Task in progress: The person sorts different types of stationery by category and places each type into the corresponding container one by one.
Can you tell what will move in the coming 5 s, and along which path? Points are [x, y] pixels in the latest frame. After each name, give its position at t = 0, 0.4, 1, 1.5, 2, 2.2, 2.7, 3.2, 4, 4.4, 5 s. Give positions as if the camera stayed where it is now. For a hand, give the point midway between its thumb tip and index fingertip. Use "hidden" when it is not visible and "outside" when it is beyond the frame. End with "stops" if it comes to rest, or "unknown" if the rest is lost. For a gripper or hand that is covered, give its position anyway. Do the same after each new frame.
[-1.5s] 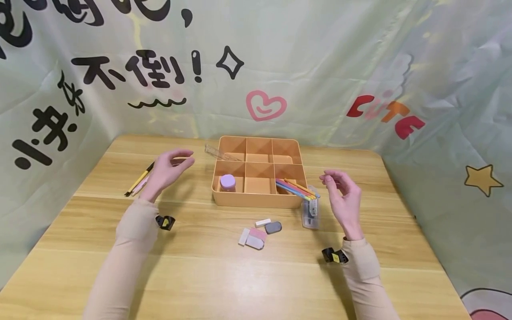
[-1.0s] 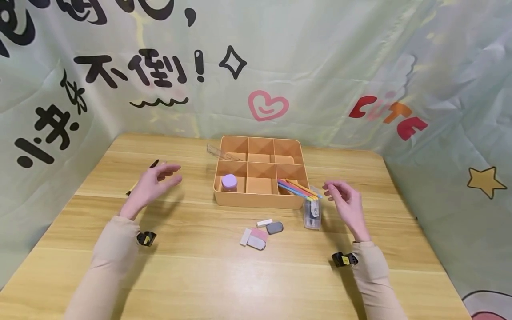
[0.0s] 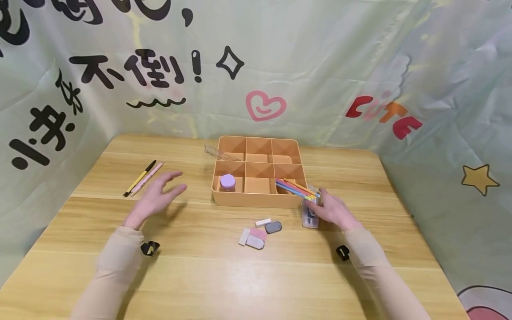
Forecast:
clear plastic compass case: [310, 212] [311, 214] [321, 194] [330, 153] [310, 133] [301, 136] [295, 144] [281, 150] stops
left hand: [186, 179] [214, 174] [223, 177] unknown
right hand: [317, 198] [313, 194] [327, 180] [339, 141] [316, 122] [308, 124] [299, 135] [306, 146] [308, 170] stops

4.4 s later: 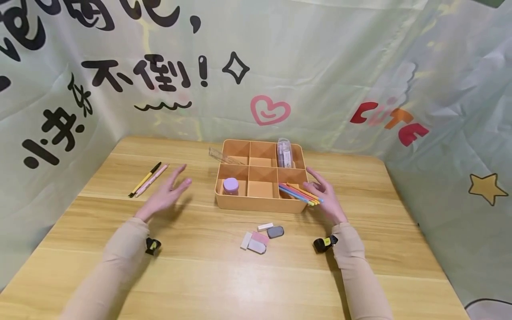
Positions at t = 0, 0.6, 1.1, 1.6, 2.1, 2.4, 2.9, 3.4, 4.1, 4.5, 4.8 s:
yellow and black pen: [145, 180] [145, 180] [145, 180] [147, 178] [147, 177] [145, 177] [147, 161] [172, 142] [225, 144] [245, 146] [251, 146]
left hand: [190, 172] [146, 172] [141, 181] [141, 182] [140, 182] [138, 181] [144, 167] [169, 147] [221, 141] [244, 142] [252, 142]

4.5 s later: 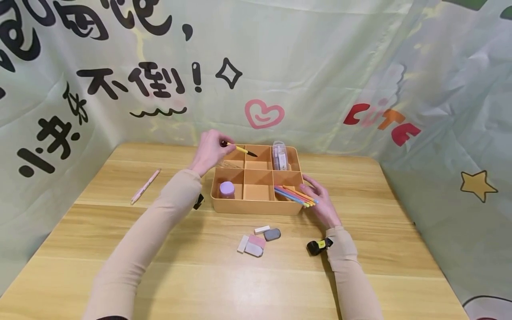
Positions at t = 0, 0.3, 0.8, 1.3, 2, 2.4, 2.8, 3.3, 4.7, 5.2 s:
yellow and black pen: [239, 149] [245, 149] [248, 156] [250, 162] [254, 167] stops
pink pen: [146, 186] [146, 186] [146, 186] [146, 186] [146, 186] [146, 186] [146, 186] [149, 183] [143, 180] [151, 176]
left hand: [239, 145] [246, 146] [249, 151] [250, 156] [249, 154] [211, 160] [155, 178] [147, 187] [141, 191] [149, 185]

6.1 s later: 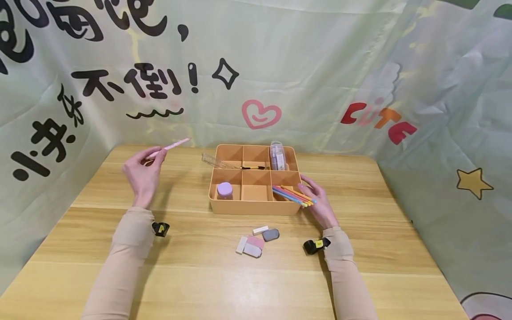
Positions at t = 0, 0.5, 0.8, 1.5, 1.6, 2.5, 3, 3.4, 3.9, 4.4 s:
pink pen: [167, 148] [198, 142] [214, 143] [236, 154] [236, 154] [245, 163] stops
left hand: [165, 147] [195, 143] [213, 144] [239, 151] [240, 151] [247, 160] [251, 161] [251, 163] [244, 186] [252, 221]

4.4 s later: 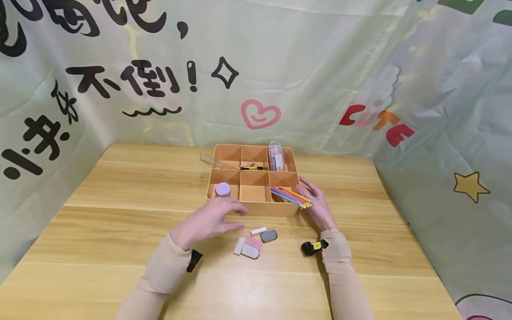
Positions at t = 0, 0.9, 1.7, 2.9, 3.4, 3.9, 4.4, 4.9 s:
light gray rounded eraser: [250, 252] [250, 251] [250, 252] [253, 216] [258, 187] [257, 194] [256, 197] [253, 197]
left hand: [250, 222] [254, 258] [254, 255] [257, 220] [257, 192] [260, 193] [260, 195] [266, 190]

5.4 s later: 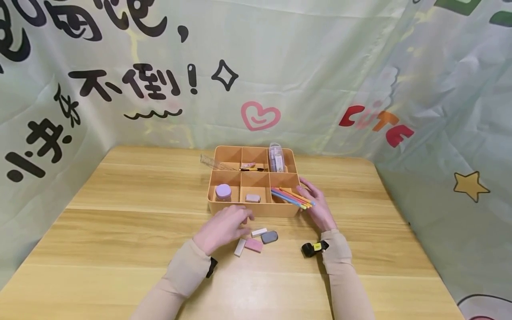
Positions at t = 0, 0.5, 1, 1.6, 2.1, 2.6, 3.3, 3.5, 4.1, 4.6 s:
white rectangular eraser: [239, 247] [239, 247] [241, 244] [241, 243] [240, 241] [249, 224] [259, 186] [259, 188] hidden hidden
left hand: [256, 227] [251, 243] [248, 248] [243, 247] [242, 244] [255, 227] [265, 187] [265, 190] [262, 193] [260, 193]

